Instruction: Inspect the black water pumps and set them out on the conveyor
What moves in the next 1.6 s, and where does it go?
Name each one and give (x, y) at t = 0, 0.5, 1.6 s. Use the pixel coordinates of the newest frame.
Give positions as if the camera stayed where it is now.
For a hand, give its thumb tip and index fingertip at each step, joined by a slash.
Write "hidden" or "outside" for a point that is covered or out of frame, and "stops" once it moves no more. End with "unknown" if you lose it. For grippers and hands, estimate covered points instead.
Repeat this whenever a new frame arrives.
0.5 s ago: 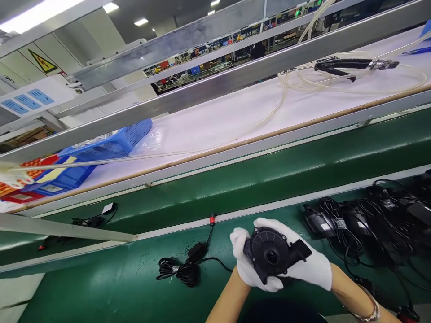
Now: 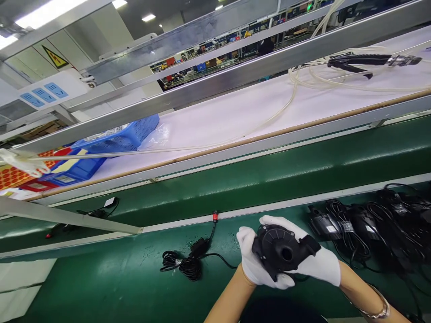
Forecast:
black water pump with cable: (281, 249) (312, 247) (294, 170)
left hand: (288, 279)/(255, 243) (260, 262)/(241, 232) (185, 285)/(185, 267)
right hand: (275, 264)/(263, 220) (286, 240)/(271, 230) unknown

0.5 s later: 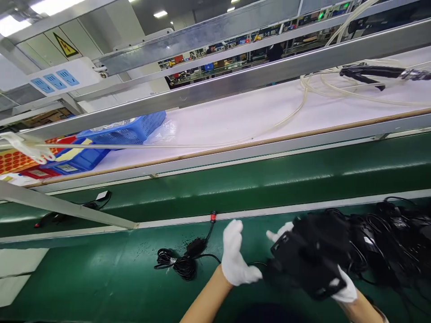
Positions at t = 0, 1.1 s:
black water pump with cable: (312, 254) (295, 176)
left hand: (259, 266)/(241, 234) (179, 285)/(180, 266)

